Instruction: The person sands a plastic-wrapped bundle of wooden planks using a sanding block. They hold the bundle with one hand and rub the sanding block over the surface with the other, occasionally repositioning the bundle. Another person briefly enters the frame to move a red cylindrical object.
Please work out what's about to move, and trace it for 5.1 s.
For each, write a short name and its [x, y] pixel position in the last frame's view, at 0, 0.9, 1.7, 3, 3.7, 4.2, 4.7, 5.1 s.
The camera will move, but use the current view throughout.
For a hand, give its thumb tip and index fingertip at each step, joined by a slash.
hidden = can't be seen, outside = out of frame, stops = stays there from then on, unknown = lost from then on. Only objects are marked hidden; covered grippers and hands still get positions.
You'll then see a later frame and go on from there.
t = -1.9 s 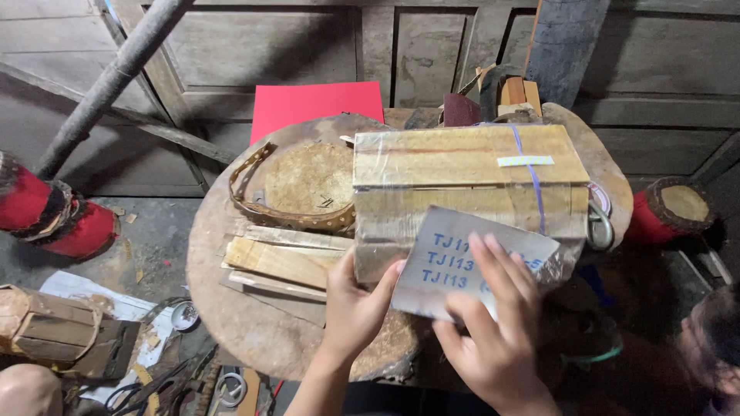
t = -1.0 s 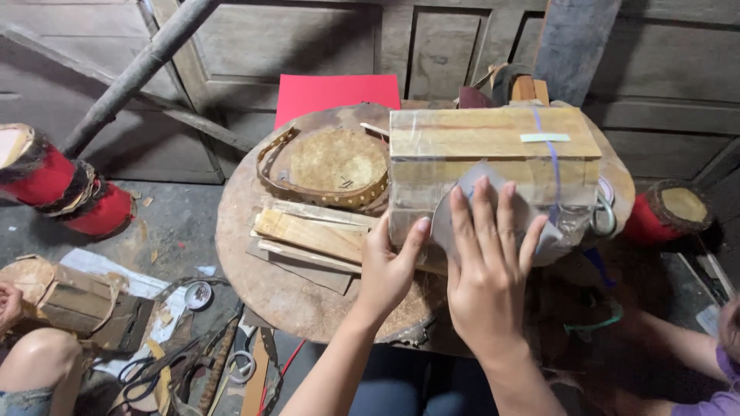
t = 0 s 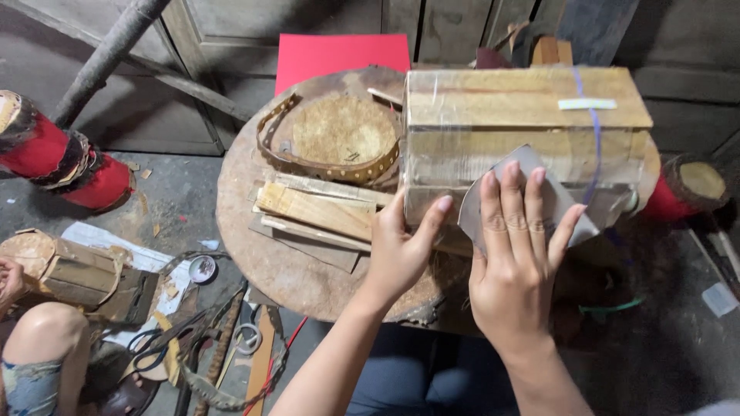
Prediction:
taped bundle of wooden planks: [523, 153] [519, 152] [524, 168] [520, 160] [520, 156] [527, 158] [529, 160] [521, 162]
sandpaper sheet with blue lettering: [524, 205] [547, 191] [695, 283] [515, 248] [521, 241] [519, 254] [612, 260] [584, 231]
left hand: [446, 201]/[447, 199] [452, 201]/[452, 204] [450, 197]/[445, 179] [453, 196]/[443, 191] [453, 194]/[441, 185] [454, 194]/[447, 181] [456, 191]/[442, 196] [458, 198]/[437, 168]
right hand: [481, 231]/[488, 179] [503, 209]/[513, 159] [679, 307]/[713, 257] [493, 264]/[488, 226] [495, 257]/[489, 218] [500, 269]/[488, 231] [589, 290]/[627, 251] [570, 255]/[587, 218]

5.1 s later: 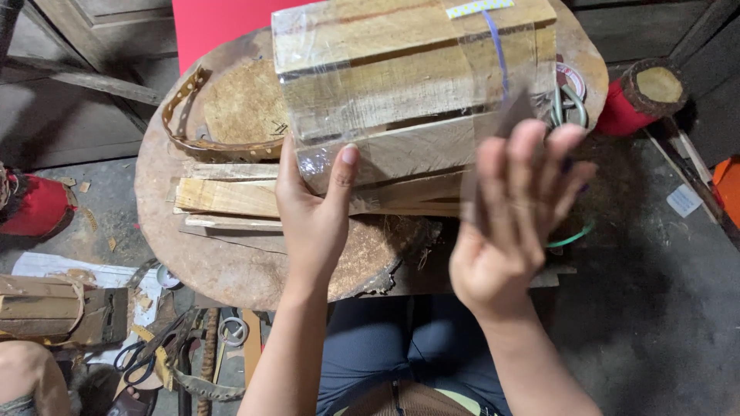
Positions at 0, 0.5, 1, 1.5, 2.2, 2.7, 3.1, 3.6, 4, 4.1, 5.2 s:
taped bundle of wooden planks: [416, 92] [411, 82] [416, 82] [417, 83] [420, 83] [424, 90] [420, 95] [419, 95] [419, 103] [423, 105] [430, 109]
sandpaper sheet with blue lettering: [495, 162] [424, 174] [433, 184] [440, 165] [455, 123] [444, 145] [430, 158] [445, 123] [446, 135] [448, 140] [450, 148]
left hand: [349, 150]/[328, 119] [350, 150]/[336, 132] [351, 157]/[342, 145] [350, 157]/[341, 143] [353, 157]/[342, 132] [354, 164]/[342, 134] [351, 160]/[346, 137] [339, 157]/[346, 146] [333, 152]/[349, 145] [332, 151]/[353, 161] [343, 143]/[355, 173]
right hand: [486, 192]/[494, 146] [413, 201]/[382, 159] [411, 209]/[389, 167] [410, 196]/[394, 150] [418, 149]/[396, 97] [408, 185]/[388, 135] [406, 202]/[378, 159] [420, 164]/[388, 127] [413, 181]/[390, 137] [408, 189]/[395, 149] [410, 179]/[390, 129]

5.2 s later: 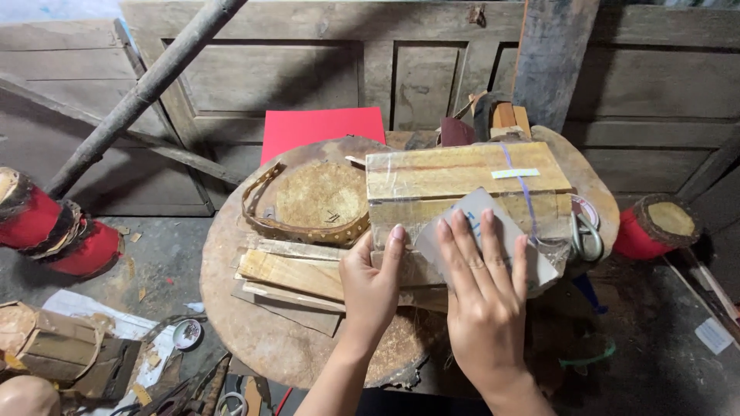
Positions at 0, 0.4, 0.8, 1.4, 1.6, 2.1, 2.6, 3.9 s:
taped bundle of wooden planks: [468, 215] [465, 217] [464, 217] [471, 223] [468, 217] [471, 220] [477, 222] [476, 127]
sandpaper sheet with blue lettering: [483, 245] [475, 248] [479, 248] [475, 275] [474, 245] [474, 248] [602, 273] [609, 149]
left hand: [399, 229]/[404, 254] [396, 233]/[404, 247] [397, 233]/[404, 253] [402, 238]/[410, 257] [400, 232]/[396, 265] [401, 236]/[396, 266] [371, 250]/[379, 252] [404, 142]/[404, 152]
right hand: [450, 264]/[440, 225] [442, 267]/[435, 228] [446, 270]/[439, 232] [464, 300]/[438, 257] [460, 269]/[435, 230] [456, 270]/[433, 228] [588, 297]/[607, 250] [596, 165]/[572, 173]

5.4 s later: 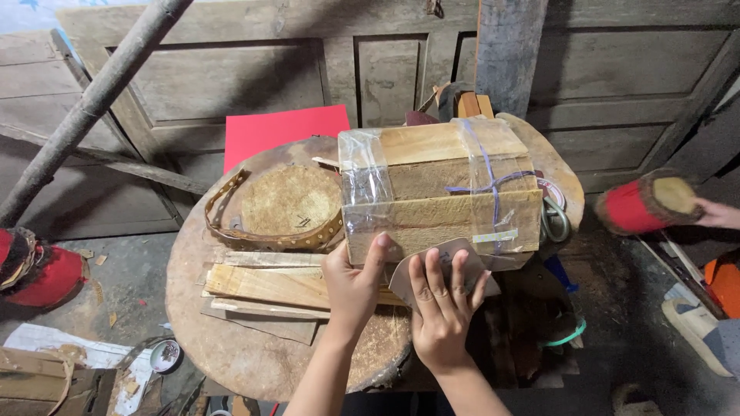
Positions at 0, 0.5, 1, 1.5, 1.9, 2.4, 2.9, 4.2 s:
sandpaper sheet with blue lettering: [444, 275] [446, 257] [446, 261] stops
right hand: [421, 290]/[413, 262] [422, 275]/[413, 241] [426, 279]/[414, 245] [426, 278]/[416, 248] [427, 277]/[413, 244] [422, 274]/[413, 240] [425, 281]/[412, 249] [416, 279]/[410, 245]

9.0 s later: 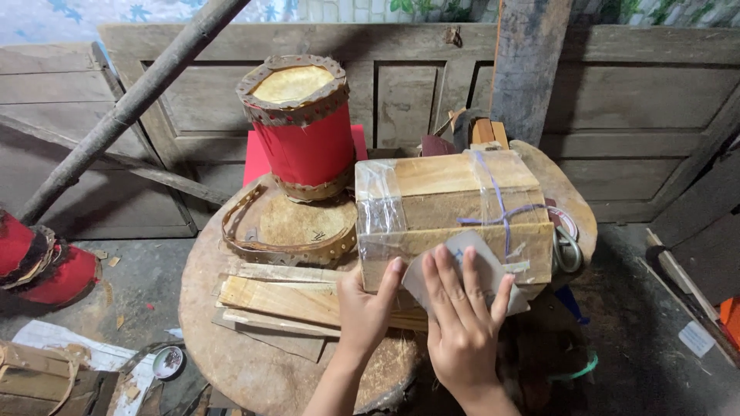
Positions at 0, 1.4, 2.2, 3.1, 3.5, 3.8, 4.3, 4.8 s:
sandpaper sheet with blue lettering: [464, 276] [451, 226] [456, 223] [455, 230] [456, 234] stops
left hand: [400, 262]/[407, 275] [385, 233]/[391, 247] [383, 231]/[390, 244] [383, 229]/[383, 253] [383, 227]/[374, 259] [383, 226]/[379, 254] [383, 224]/[385, 248] [382, 222]/[384, 244]
right hand: [431, 295]/[425, 259] [420, 250]/[415, 208] [425, 251]/[421, 205] [427, 256]/[423, 208] [434, 260]/[426, 215] stops

